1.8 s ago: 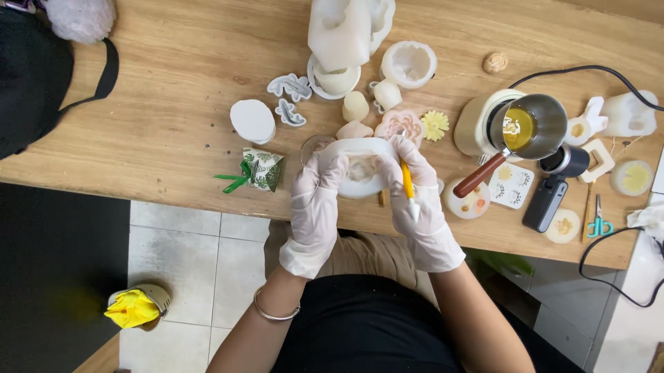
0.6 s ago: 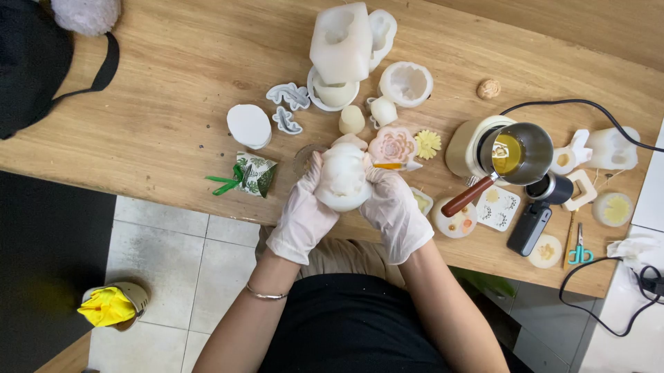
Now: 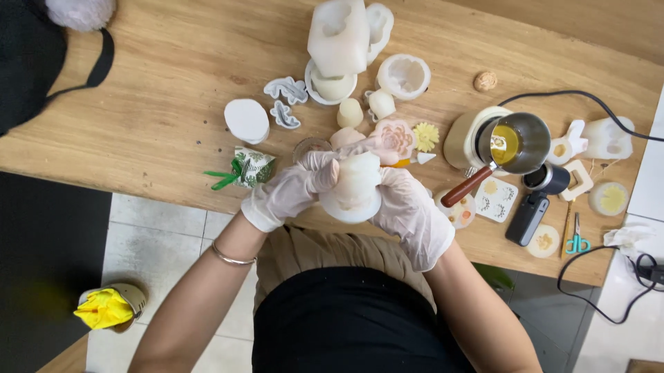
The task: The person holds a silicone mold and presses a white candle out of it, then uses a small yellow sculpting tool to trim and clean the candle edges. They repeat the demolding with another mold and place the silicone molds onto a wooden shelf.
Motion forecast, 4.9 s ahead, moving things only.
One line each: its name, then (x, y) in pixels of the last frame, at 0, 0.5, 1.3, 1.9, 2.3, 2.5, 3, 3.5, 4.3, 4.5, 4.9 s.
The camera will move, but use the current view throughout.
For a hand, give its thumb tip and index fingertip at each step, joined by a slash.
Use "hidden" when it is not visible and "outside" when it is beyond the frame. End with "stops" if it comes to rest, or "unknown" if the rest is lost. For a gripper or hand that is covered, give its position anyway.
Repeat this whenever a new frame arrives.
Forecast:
round white silicone mold: (353, 186) (360, 188) (313, 173) (315, 176) (315, 174) (311, 171) (310, 172) (309, 174) (311, 174) stops
yellow sculpting tool with white tips: (396, 163) (397, 165) (403, 190) (383, 189) (380, 188) (384, 179) (376, 180) (373, 180) (374, 181) (374, 182) (367, 192)
left hand: (340, 170)/(365, 169) (366, 213)/(378, 171) (303, 161)/(307, 144) (309, 161)/(317, 151) (305, 157)/(318, 152) (296, 152)/(315, 152) (288, 150)/(313, 152) (281, 148)/(313, 151) (284, 146)/(314, 151) (284, 144)/(315, 150) (297, 148)/(317, 150)
right hand: (369, 168)/(354, 154) (368, 152)/(348, 153) (384, 171)/(368, 174) (354, 180)/(354, 181) (356, 175)/(351, 176) (358, 168)/(355, 169) (353, 167)/(350, 169) (350, 167)/(347, 169) (351, 169)/(352, 171) (349, 169)/(352, 169) (334, 168)/(341, 166)

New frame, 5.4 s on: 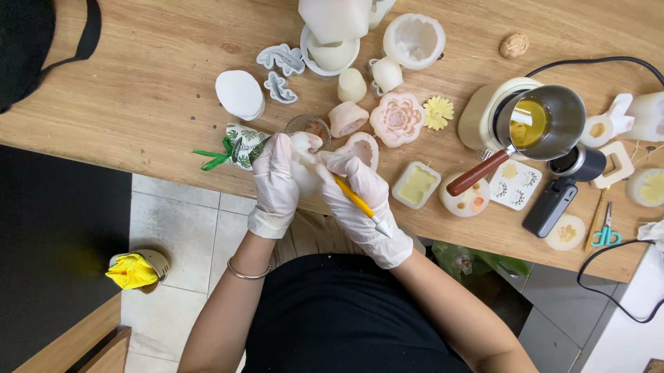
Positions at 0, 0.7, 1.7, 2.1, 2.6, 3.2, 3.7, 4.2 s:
round white silicone mold: (305, 166) (306, 165) (306, 165) (258, 158) (244, 174) (311, 156) (337, 142) (340, 143)
yellow sculpting tool with white tips: (350, 195) (363, 192) (369, 182) (369, 239) (378, 152) (355, 153) (383, 147) (398, 133)
left hand: (280, 136)/(310, 141) (278, 135)/(311, 142) (279, 134)/(309, 141) (214, 127)/(256, 130) (191, 150)/(240, 139) (309, 163)/(262, 122) (317, 130)/(313, 116) (305, 120)/(320, 123)
right hand: (323, 168)/(333, 165) (329, 163)/(338, 166) (340, 158)/(347, 158) (339, 258)/(342, 246) (339, 160)/(357, 154) (319, 153)/(332, 125) (359, 131)/(364, 122) (365, 115)/(370, 118)

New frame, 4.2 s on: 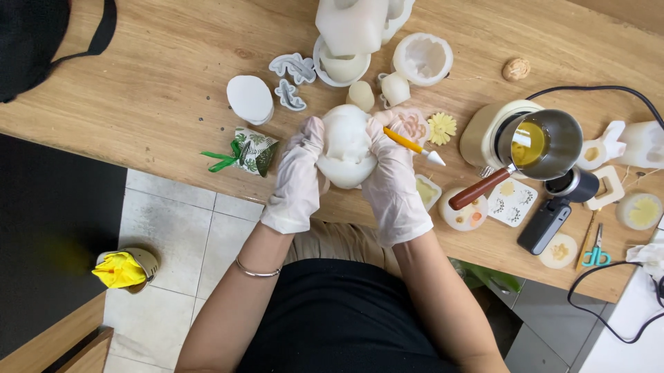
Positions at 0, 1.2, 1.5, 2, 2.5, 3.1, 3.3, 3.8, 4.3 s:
round white silicone mold: (347, 147) (312, 152) (327, 157) (348, 122) (358, 134) (369, 83) (355, 97) (337, 113) (343, 89)
yellow sculpting tool with white tips: (403, 140) (440, 152) (379, 164) (368, 150) (408, 132) (396, 104) (392, 110) (375, 116) (403, 106)
left hand: (315, 122)/(327, 127) (281, 115)/(302, 132) (335, 155)/(322, 128) (319, 87)/(336, 98) (311, 85)/(340, 113) (339, 50)/(349, 70) (370, 100)/(333, 84) (311, 105)/(321, 101) (293, 61)/(325, 59)
right hand: (372, 122)/(377, 124) (455, 128)/(398, 106) (343, 150)/(348, 138) (349, 139)/(372, 107) (389, 99)/(386, 109) (397, 67)/(391, 63) (393, 77)/(389, 71) (366, 90)/(361, 81) (384, 65)/(369, 64)

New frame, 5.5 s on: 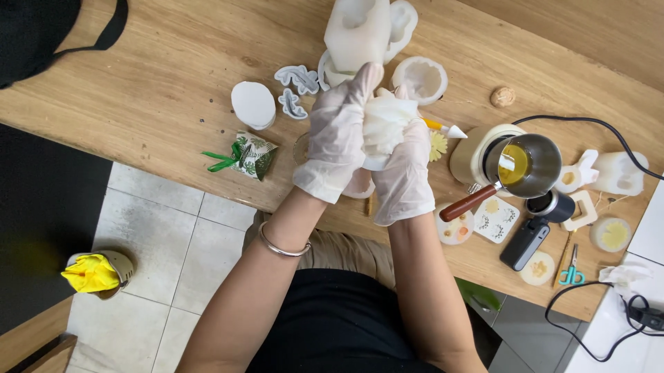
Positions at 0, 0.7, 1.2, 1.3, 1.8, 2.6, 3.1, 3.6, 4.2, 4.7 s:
round white silicone mold: (384, 130) (360, 133) (323, 153) (318, 166) (320, 150) (337, 104) (330, 119) (341, 139) (307, 181) (294, 170)
yellow sculpting tool with white tips: (428, 123) (407, 121) (376, 163) (313, 215) (341, 184) (352, 156) (362, 148) (395, 174) (378, 177) (369, 163)
left hand: (366, 71)/(381, 77) (330, 70)/(345, 83) (354, 77)/(355, 121) (383, 116)/(372, 146) (335, 91)/(345, 109) (289, 40)/(313, 66) (317, 99)/(334, 97) (320, 120)/(330, 117) (261, 210)/(306, 186) (242, 209)/(301, 169)
right hand: (407, 91)/(390, 95) (379, 89)/(357, 89) (336, 176)/(341, 177) (289, 214)/(289, 205) (322, 168)/(335, 125) (308, 120)/(371, 101) (365, 119)/(370, 113) (378, 124)/(373, 111) (348, 154)/(346, 149) (337, 141)/(329, 124)

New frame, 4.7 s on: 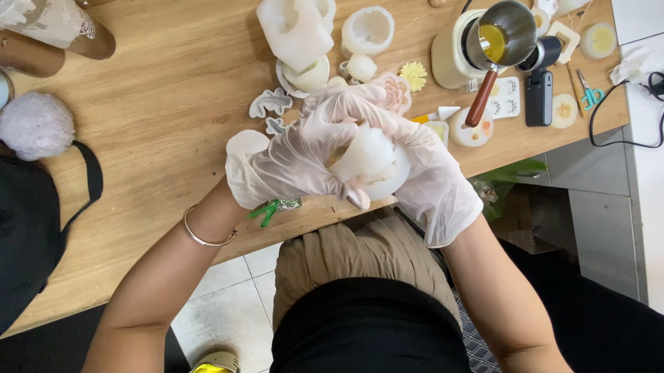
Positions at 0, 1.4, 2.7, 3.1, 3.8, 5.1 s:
round white silicone mold: (370, 164) (348, 130) (362, 150) (366, 183) (350, 147) (349, 143)
yellow sculpting tool with white tips: (418, 120) (410, 147) (414, 120) (417, 122) (394, 142) (393, 137)
left hand: (366, 215)/(385, 156) (350, 127)/(322, 99) (334, 136)/(359, 132) (365, 157)/(381, 132) (354, 146)/(347, 135) (313, 124)/(342, 122)
right hand: (382, 121)/(361, 113) (366, 145)/(386, 116) (394, 125)/(389, 114) (378, 134)/(401, 123) (366, 140)/(370, 120) (377, 117)/(370, 112)

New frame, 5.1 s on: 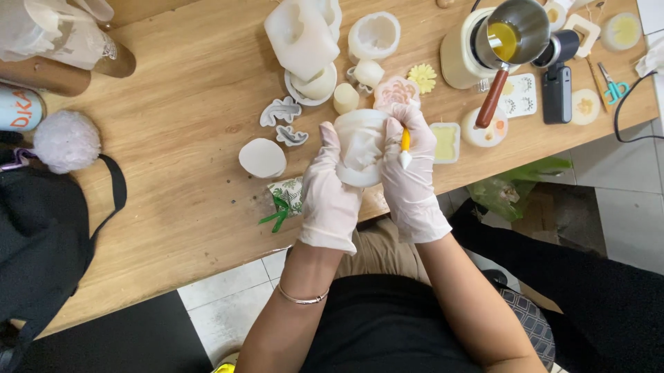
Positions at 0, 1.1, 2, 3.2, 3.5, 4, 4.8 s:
round white silicone mold: (361, 147) (364, 164) (377, 159) (393, 155) (399, 156) (390, 166) (388, 201)
yellow sculpting tool with white tips: (406, 139) (396, 129) (422, 127) (432, 149) (442, 146) (440, 159) (428, 167)
left hand: (325, 130)/(354, 126) (321, 130)/(346, 143) (345, 119)/(381, 116) (381, 149)/(393, 113) (383, 152)/(392, 131) (380, 172)/(393, 128) (394, 230)/(396, 166)
right hand: (388, 120)/(382, 116) (379, 129)/(382, 120) (392, 118)/(404, 120) (411, 139)/(400, 129) (415, 136)/(411, 121) (401, 151)/(395, 137) (406, 170)/(400, 152)

